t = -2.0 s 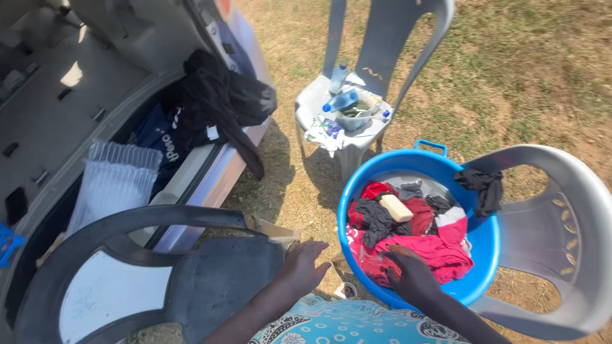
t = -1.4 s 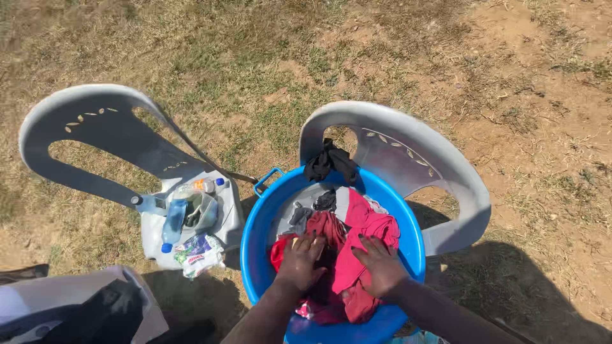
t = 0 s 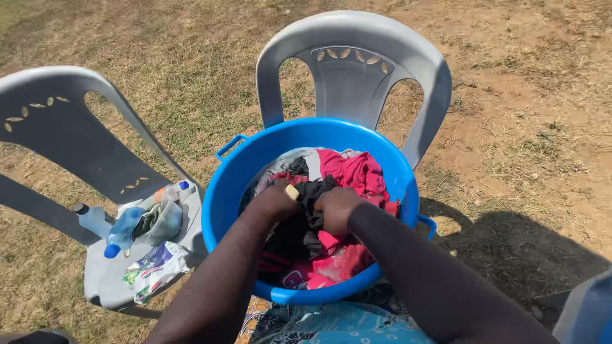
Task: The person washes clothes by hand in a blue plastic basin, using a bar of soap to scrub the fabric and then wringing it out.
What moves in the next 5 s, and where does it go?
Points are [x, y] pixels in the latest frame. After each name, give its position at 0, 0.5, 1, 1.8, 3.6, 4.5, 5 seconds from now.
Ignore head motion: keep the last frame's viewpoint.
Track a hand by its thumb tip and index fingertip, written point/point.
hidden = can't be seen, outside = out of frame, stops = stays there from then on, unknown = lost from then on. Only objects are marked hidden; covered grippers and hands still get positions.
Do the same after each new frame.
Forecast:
cream bar of soap: [292, 192] [361, 232] [351, 218] [337, 197] [362, 143] [358, 147] [352, 157]
black garment: [312, 203] [370, 218] [359, 270] [359, 222] [354, 215] [383, 202] [372, 202]
left hand: [299, 208]/[289, 190] [353, 245]/[364, 213] [377, 203]/[379, 175] [354, 190]/[342, 185] [372, 157]/[352, 133] [369, 163]/[346, 133] [360, 172]/[342, 146]
right hand: [336, 212]/[326, 205] [383, 273]/[389, 266] [371, 292]/[374, 282] [387, 259]/[385, 244] [408, 176]/[381, 162] [394, 174]/[395, 171] [391, 175]/[393, 174]

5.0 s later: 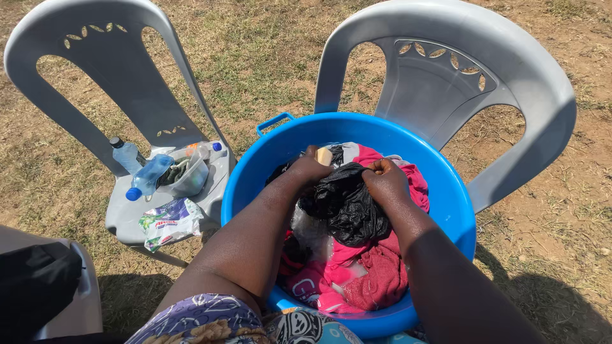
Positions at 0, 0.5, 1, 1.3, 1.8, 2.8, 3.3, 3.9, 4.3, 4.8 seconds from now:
cream bar of soap: [324, 156] [329, 150] [322, 147] [316, 184] [366, 220] [340, 176] [314, 160] [342, 172] [333, 178] [322, 186]
black garment: [348, 204] [337, 215] [341, 215] [350, 191] [327, 200] [348, 235] [339, 214] [353, 217] [334, 196] [352, 191]
left hand: [333, 172]/[314, 144] [336, 172]/[317, 139] [339, 152]/[313, 134] [336, 181]/[321, 175] [369, 229]/[363, 188] [355, 189]/[339, 156] [328, 173]/[321, 146] [353, 183]/[346, 158] [335, 175]/[332, 153] [337, 172]/[337, 182]
right hand: [366, 175]/[368, 173] [294, 246]/[293, 238] [358, 183]/[358, 181] [376, 177]/[363, 170] [367, 183]/[351, 184] [361, 185]/[345, 186] [356, 185]/[359, 178] [394, 172]/[381, 171] [337, 198]/[333, 198] [360, 186]/[359, 176]

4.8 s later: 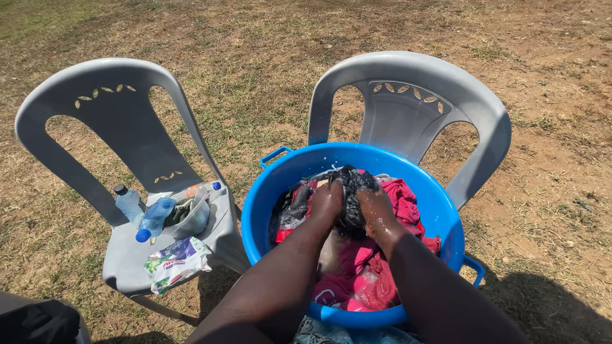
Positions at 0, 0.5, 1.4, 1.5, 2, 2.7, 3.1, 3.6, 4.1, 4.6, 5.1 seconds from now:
black garment: [352, 196] [381, 212] [339, 206] [333, 200] [355, 204] [370, 191] [340, 209] [380, 217] [367, 220] [366, 226] [340, 227]
left hand: [336, 182]/[337, 191] [387, 217]/[384, 200] [315, 158]/[319, 158] [267, 154]/[270, 150] [282, 155]/[272, 153] [369, 210]/[362, 202] [309, 172]/[334, 178] [374, 241]/[370, 227] [302, 185]/[309, 185] [339, 215]/[321, 176] [274, 184]/[278, 178]
right hand: [359, 189]/[357, 182] [375, 182]/[362, 193] [356, 209]/[362, 188] [375, 203]/[383, 186] [446, 166]/[409, 162] [394, 173]/[380, 164] [375, 191]/[388, 178] [369, 191]/[360, 186] [421, 191]/[401, 194] [377, 192]/[370, 182] [384, 226]/[390, 220]

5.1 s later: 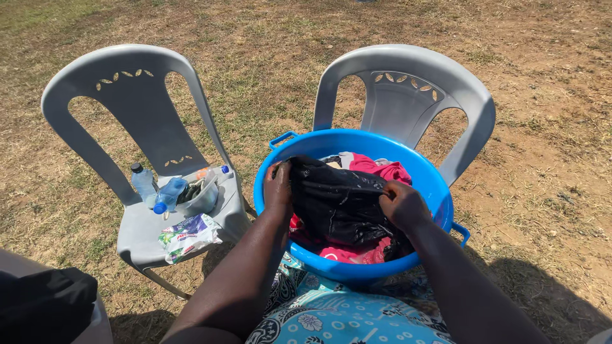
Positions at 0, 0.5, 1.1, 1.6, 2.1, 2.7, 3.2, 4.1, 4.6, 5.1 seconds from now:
black garment: [339, 203] [355, 203] [358, 211] [346, 200] [344, 201] [339, 203] [353, 196] [353, 206] [361, 208] [339, 199]
left hand: [281, 162]/[285, 157] [416, 222]/[417, 208] [355, 167]/[345, 165] [327, 235]/[320, 226] [322, 222]/[315, 213] [350, 170]/[346, 166] [346, 180]/[345, 177] [347, 171]/[337, 179] [347, 180]/[347, 190] [322, 152]/[329, 150]
right hand: [378, 202]/[384, 197] [376, 169]/[369, 171] [375, 183]/[363, 183] [346, 230]/[336, 210] [337, 225]/[332, 208] [377, 167]/[372, 178] [360, 182]/[356, 189] [372, 168]/[368, 177] [382, 176]/[384, 171] [354, 193]/[359, 177]

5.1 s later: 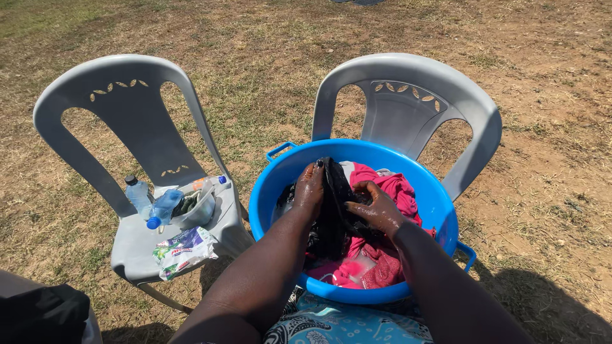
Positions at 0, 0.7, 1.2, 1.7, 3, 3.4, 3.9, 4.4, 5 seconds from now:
black garment: [337, 212] [331, 208] [327, 208] [338, 218] [351, 231] [369, 220] [352, 227] [357, 219] [371, 232]
left hand: [319, 164]/[327, 162] [318, 163]/[324, 160] [313, 162]/[319, 159] [399, 224]/[387, 217] [346, 189]/[343, 183] [379, 212]/[375, 203] [341, 194]/[343, 190] [309, 175]/[304, 181] [372, 234]/[359, 228]
right hand: [353, 206]/[358, 189] [352, 209]/[357, 204] [338, 214]/[345, 206] [373, 181]/[361, 185] [344, 209]/[341, 206] [374, 180]/[361, 188] [371, 199]/[373, 198] [404, 213]/[409, 207] [388, 209]/[387, 207]

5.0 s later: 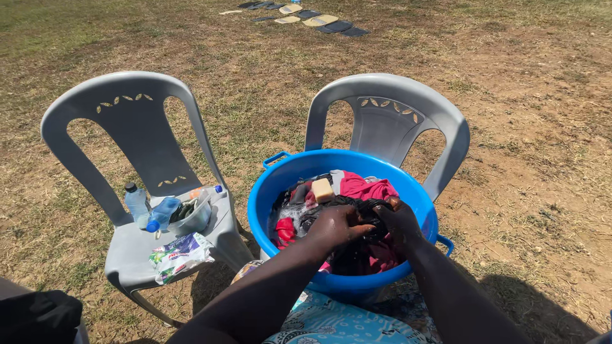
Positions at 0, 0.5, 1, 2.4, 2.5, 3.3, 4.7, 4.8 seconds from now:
black garment: [361, 229] [362, 232] [348, 227] [351, 236] [352, 235] [342, 236] [341, 226] [341, 227]
left hand: [363, 229]/[351, 224] [349, 212]/[346, 210] [325, 188]/[324, 196] [351, 214]/[342, 222] [352, 220]/[348, 225] [342, 203]/[344, 203] [324, 192]/[317, 186] [318, 191]/[308, 184]
right hand: [377, 208]/[376, 207] [383, 202]/[383, 206] [380, 228]/[385, 215] [370, 216]/[375, 214] [372, 221]/[374, 216] [359, 228]/[358, 225] [369, 228]/[371, 219] [373, 223]/[374, 220]

